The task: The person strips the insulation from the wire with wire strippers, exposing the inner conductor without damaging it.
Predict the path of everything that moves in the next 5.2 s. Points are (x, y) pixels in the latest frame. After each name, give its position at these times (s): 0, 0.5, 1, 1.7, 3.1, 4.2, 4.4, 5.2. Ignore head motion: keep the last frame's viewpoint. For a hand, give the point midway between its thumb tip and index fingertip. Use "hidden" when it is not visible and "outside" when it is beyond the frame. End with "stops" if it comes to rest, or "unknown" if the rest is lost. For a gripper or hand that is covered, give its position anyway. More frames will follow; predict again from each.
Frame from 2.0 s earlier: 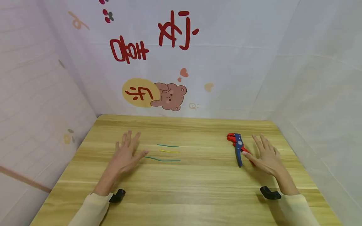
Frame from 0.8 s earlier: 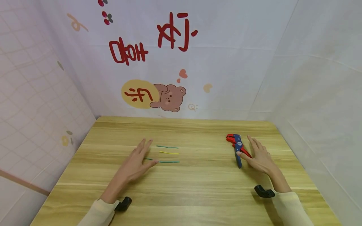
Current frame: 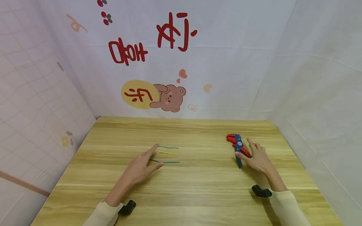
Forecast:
long green wire: (162, 162) (162, 162) (162, 162) (164, 162) (166, 161) (167, 160) (167, 160) (169, 157)
left hand: (160, 155) (162, 159) (163, 161) (164, 164) (162, 164) (165, 162) (165, 162) (167, 159)
right hand: (244, 146) (242, 148) (241, 149) (240, 150) (239, 155) (234, 156) (234, 155) (232, 153)

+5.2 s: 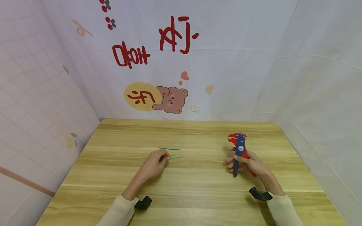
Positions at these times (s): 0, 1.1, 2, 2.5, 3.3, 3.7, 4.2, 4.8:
red and blue wire stripper: (240, 149) (232, 148) (225, 148) (223, 147) (218, 145) (216, 142) (213, 143) (211, 141)
long green wire: (171, 158) (173, 152) (176, 149) (178, 146) (180, 141) (181, 139) (180, 135) (181, 132)
left hand: (169, 160) (172, 155) (175, 151) (176, 148) (179, 144) (180, 141) (179, 137) (179, 134)
right hand: (234, 154) (225, 152) (219, 153) (216, 152) (210, 150) (208, 147) (206, 144) (201, 148)

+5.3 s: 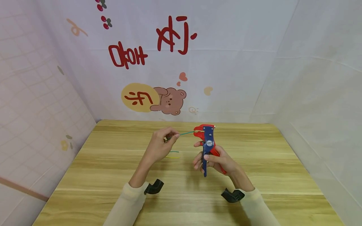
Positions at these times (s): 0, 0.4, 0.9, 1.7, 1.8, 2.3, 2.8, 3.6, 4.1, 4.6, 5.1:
right hand: (199, 153) (199, 154) (198, 153) (197, 156) (197, 156) (198, 160) (197, 161) stops

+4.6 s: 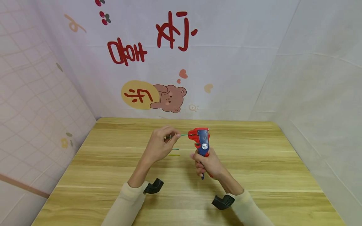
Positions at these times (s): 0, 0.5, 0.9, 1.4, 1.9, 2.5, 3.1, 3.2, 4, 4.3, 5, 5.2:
red and blue wire stripper: (204, 146) (204, 147) (204, 146) (204, 145) (204, 146) (203, 146) (203, 145) (203, 145) (204, 145) (217, 139) (223, 137) (224, 137)
long green wire: (181, 135) (181, 136) (181, 136) (181, 136) (179, 137) (178, 137) (176, 136) (176, 136) (174, 137) (167, 134) (170, 139) (170, 142)
left hand: (180, 137) (180, 139) (179, 138) (179, 138) (177, 140) (176, 140) (175, 138) (174, 138) (171, 137) (164, 135) (168, 142) (168, 145)
right hand: (194, 160) (195, 160) (195, 159) (196, 159) (195, 159) (195, 159) (196, 160) (196, 160) (198, 158) (209, 151) (213, 146) (214, 145)

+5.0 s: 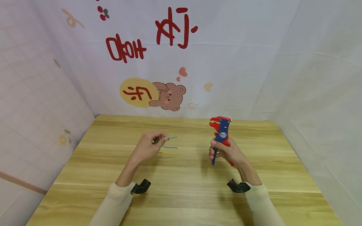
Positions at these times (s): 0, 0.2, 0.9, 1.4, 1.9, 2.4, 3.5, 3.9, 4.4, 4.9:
red and blue wire stripper: (222, 136) (224, 136) (226, 135) (227, 135) (228, 134) (229, 134) (231, 134) (230, 135) (229, 135) (228, 136)
long green wire: (169, 138) (169, 141) (168, 148) (168, 158) (168, 162) (167, 165) stops
yellow wire: (169, 153) (169, 153) (169, 153) (169, 153) (169, 153) (169, 153) (170, 153) (171, 153) (171, 151) (172, 146)
left hand: (167, 141) (167, 143) (167, 152) (166, 161) (166, 166) (166, 166) (171, 154) (170, 157) (169, 153) (170, 147)
right hand: (212, 145) (213, 145) (217, 142) (218, 142) (218, 142) (219, 142) (222, 142) (222, 143) (220, 144) (219, 144)

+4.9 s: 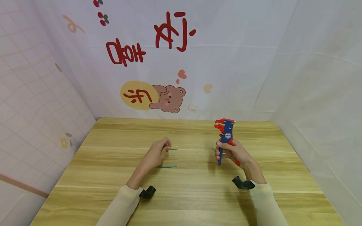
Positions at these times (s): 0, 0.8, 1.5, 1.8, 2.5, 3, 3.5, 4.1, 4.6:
red and blue wire stripper: (227, 137) (225, 138) (220, 141) (217, 141) (216, 142) (214, 143) (211, 144) (209, 145) (208, 146)
yellow wire: (171, 148) (173, 142) (172, 139) (173, 138) (175, 137) (177, 136) stops
left hand: (170, 149) (172, 144) (172, 142) (173, 140) (174, 139) (176, 139) stops
right hand: (219, 145) (216, 146) (212, 150) (210, 152) (208, 154) (206, 155) (203, 156) (200, 157) (195, 153)

